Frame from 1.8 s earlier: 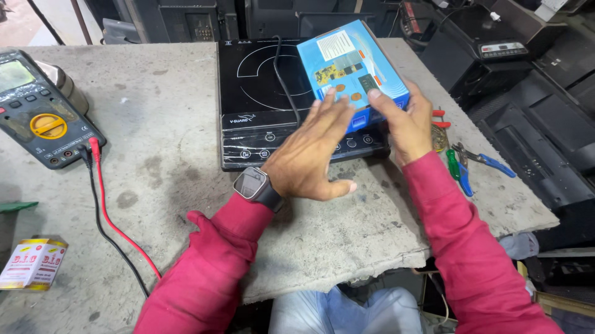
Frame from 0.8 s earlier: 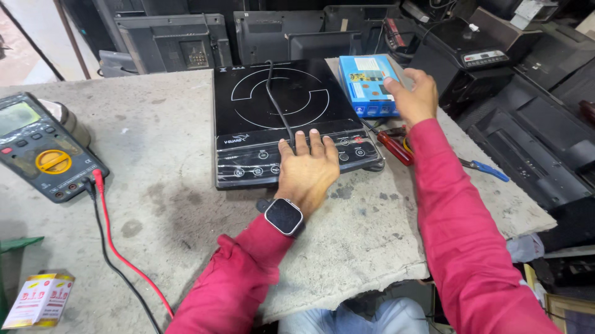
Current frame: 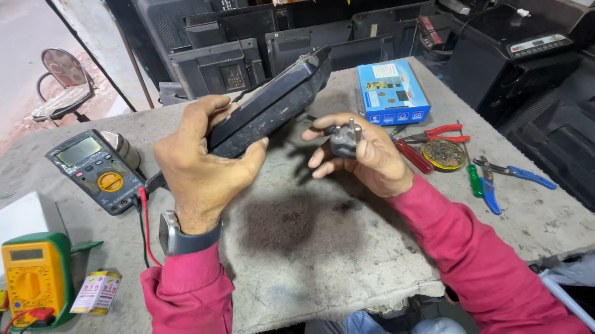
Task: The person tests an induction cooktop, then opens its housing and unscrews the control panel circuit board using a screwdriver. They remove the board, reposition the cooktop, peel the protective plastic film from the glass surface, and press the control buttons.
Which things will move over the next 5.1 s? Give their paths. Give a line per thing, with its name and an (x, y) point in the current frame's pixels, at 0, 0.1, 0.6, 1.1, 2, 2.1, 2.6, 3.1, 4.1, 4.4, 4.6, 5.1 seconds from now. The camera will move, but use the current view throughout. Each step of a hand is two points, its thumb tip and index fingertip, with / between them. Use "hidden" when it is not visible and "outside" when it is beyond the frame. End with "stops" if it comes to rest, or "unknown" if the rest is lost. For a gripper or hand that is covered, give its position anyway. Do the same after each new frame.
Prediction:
black cooktop top panel with green circuit board: (260, 95) (252, 101) (237, 102) (246, 107) (304, 148) (306, 152) (323, 158) (327, 149) (309, 171) stops
black cooktop base with copper coil: (270, 113) (265, 116) (254, 119) (263, 125) hidden hidden hidden hidden hidden hidden hidden hidden
black power cord with plug: (344, 139) (339, 136) (279, 148) (260, 156) (287, 141) (287, 141) (269, 159) (175, 159) (220, 318) (244, 330) (247, 326) (290, 292)
left hand: (256, 136)/(224, 102) (254, 134)/(211, 97) (240, 140)/(150, 77) (240, 146)/(177, 88) (333, 200)/(344, 169) (337, 209)/(346, 178) (254, 82)/(238, 54) (88, 70)/(106, 91) outside outside outside outside
right hand: (366, 142)/(318, 124) (359, 144)/(315, 122) (290, 123)/(285, 147) (290, 137)/(284, 133) (377, 126)/(357, 135) (366, 141)/(354, 146) (404, 160)/(381, 152) (419, 156)/(403, 164) (368, 157)/(364, 158) stops

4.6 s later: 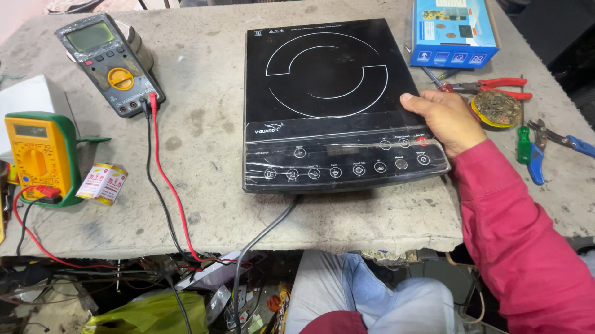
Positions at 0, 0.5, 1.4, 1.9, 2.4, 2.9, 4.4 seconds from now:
black cooktop top panel with green circuit board: (337, 104) (336, 104) (404, 55) (547, 56) (559, 7) (575, 3) (546, 21)
black cooktop base with copper coil: hidden hidden (347, 131) (347, 131) (347, 131) (347, 131) (345, 103)
black power cord with plug: (246, 249) (297, 217) stops
left hand: (239, 297)/(235, 302) (200, 257)/(192, 249) (406, 56)/outside outside outside (391, 92)/(383, 83) (360, 200)/(362, 178)
right hand: (406, 97)/(403, 105) (410, 94)/(402, 102) (482, 52)/(408, 65) (525, 55)/(454, 60) (549, 94)/(545, 82) (567, 97)/(566, 93) (539, 98)/(545, 91)

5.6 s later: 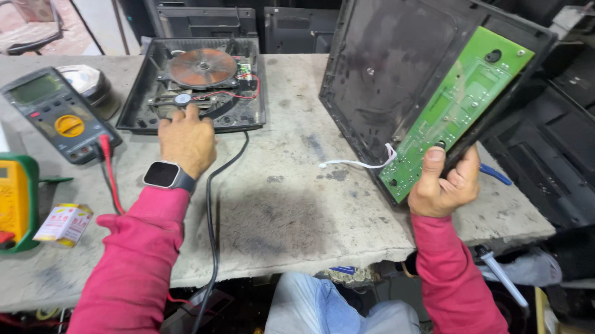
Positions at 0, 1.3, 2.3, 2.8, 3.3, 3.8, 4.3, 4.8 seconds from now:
black cooktop top panel with green circuit board: (418, 93) (414, 106) (421, 112) (334, 166) (320, 171) (311, 225) (319, 208) (331, 186)
black cooktop base with copper coil: (197, 85) (179, 99) (174, 97) stops
red-handled screwdriver: hidden hidden hidden (404, 141) (404, 141) (389, 133) hidden hidden
left hand: (216, 140)/(205, 128) (256, 151)/(247, 129) (300, 122)/(297, 119) (295, 253)/(288, 194) (254, 235)/(260, 196) (247, 283)/(255, 262) (261, 294)/(263, 281) (287, 261)/(289, 230)
right hand: (435, 149)/(454, 134) (421, 167)/(449, 148) (412, 173)/(454, 151) (323, 238)/(357, 207) (389, 222)/(390, 209) (388, 149)/(402, 136) (369, 148)/(359, 131) (375, 121)/(377, 116)

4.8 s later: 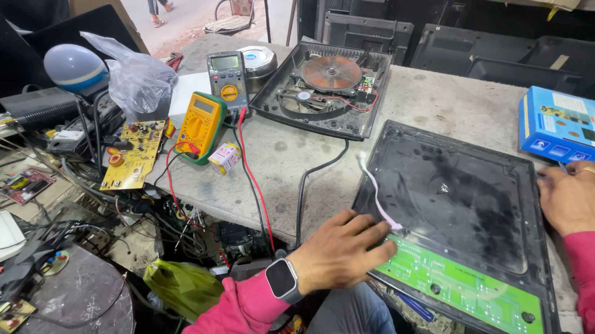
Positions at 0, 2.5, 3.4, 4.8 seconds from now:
black cooktop top panel with green circuit board: (456, 223) (452, 187) stops
red-handled screwdriver: hidden (566, 155) (535, 171) (540, 155)
left hand: (377, 274)/(391, 245) (497, 199)/(500, 191) (471, 220)/(482, 202) (453, 208)/(463, 202)
right hand: (533, 172)/(540, 168) outside/(570, 112) (583, 127)/(560, 128) (582, 131)/(553, 130)

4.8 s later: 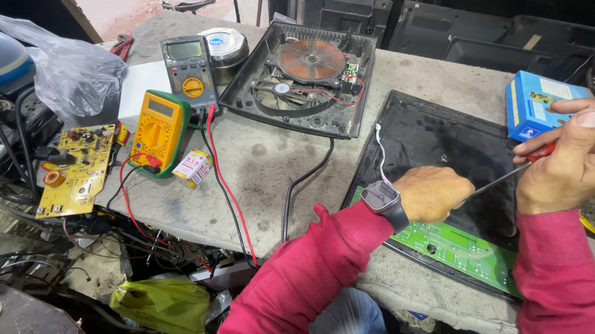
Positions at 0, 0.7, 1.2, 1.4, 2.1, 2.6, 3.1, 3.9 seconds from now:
red-handled screwdriver: (539, 154) (544, 159) (545, 160) (543, 162) (544, 158) (564, 162) (566, 167) (539, 169)
left hand: (445, 207)/(454, 201) (446, 211)/(464, 201) (451, 217)/(466, 211) (452, 221)/(468, 212) (445, 219)/(462, 214) (461, 223)/(472, 207) (455, 218)/(452, 217) (441, 221)/(440, 220)
right hand: (584, 129)/(551, 126) (586, 130)/(551, 130) outside/(557, 130) outside/(560, 133) (586, 125)/(531, 164) outside outside (583, 138)/outside

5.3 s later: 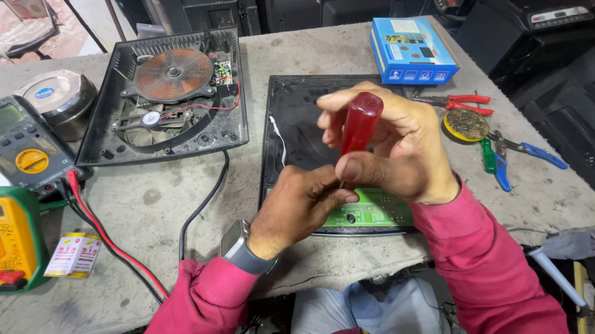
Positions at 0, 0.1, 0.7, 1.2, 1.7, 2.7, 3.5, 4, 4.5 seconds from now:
red-handled screwdriver: (355, 137) (349, 140) (356, 139) (367, 144) (440, 56) (304, 101) (281, 115) (284, 104) (287, 98)
left hand: (353, 197)/(349, 183) (354, 196)/(348, 187) (346, 198)/(332, 196) (343, 211)/(338, 195) (326, 178)/(314, 177) (287, 177)/(290, 165) (284, 178)/(293, 173) (294, 171)/(287, 165) (292, 172)/(285, 158)
right hand: (343, 179)/(332, 110) (332, 186)/(327, 128) (341, 194)/(336, 165) (341, 189)/(336, 169) (408, 100)/(413, 85) (276, 161)/(280, 144) (282, 33)/(282, 87) (264, 81)/(261, 66) (261, 142)/(277, 123)

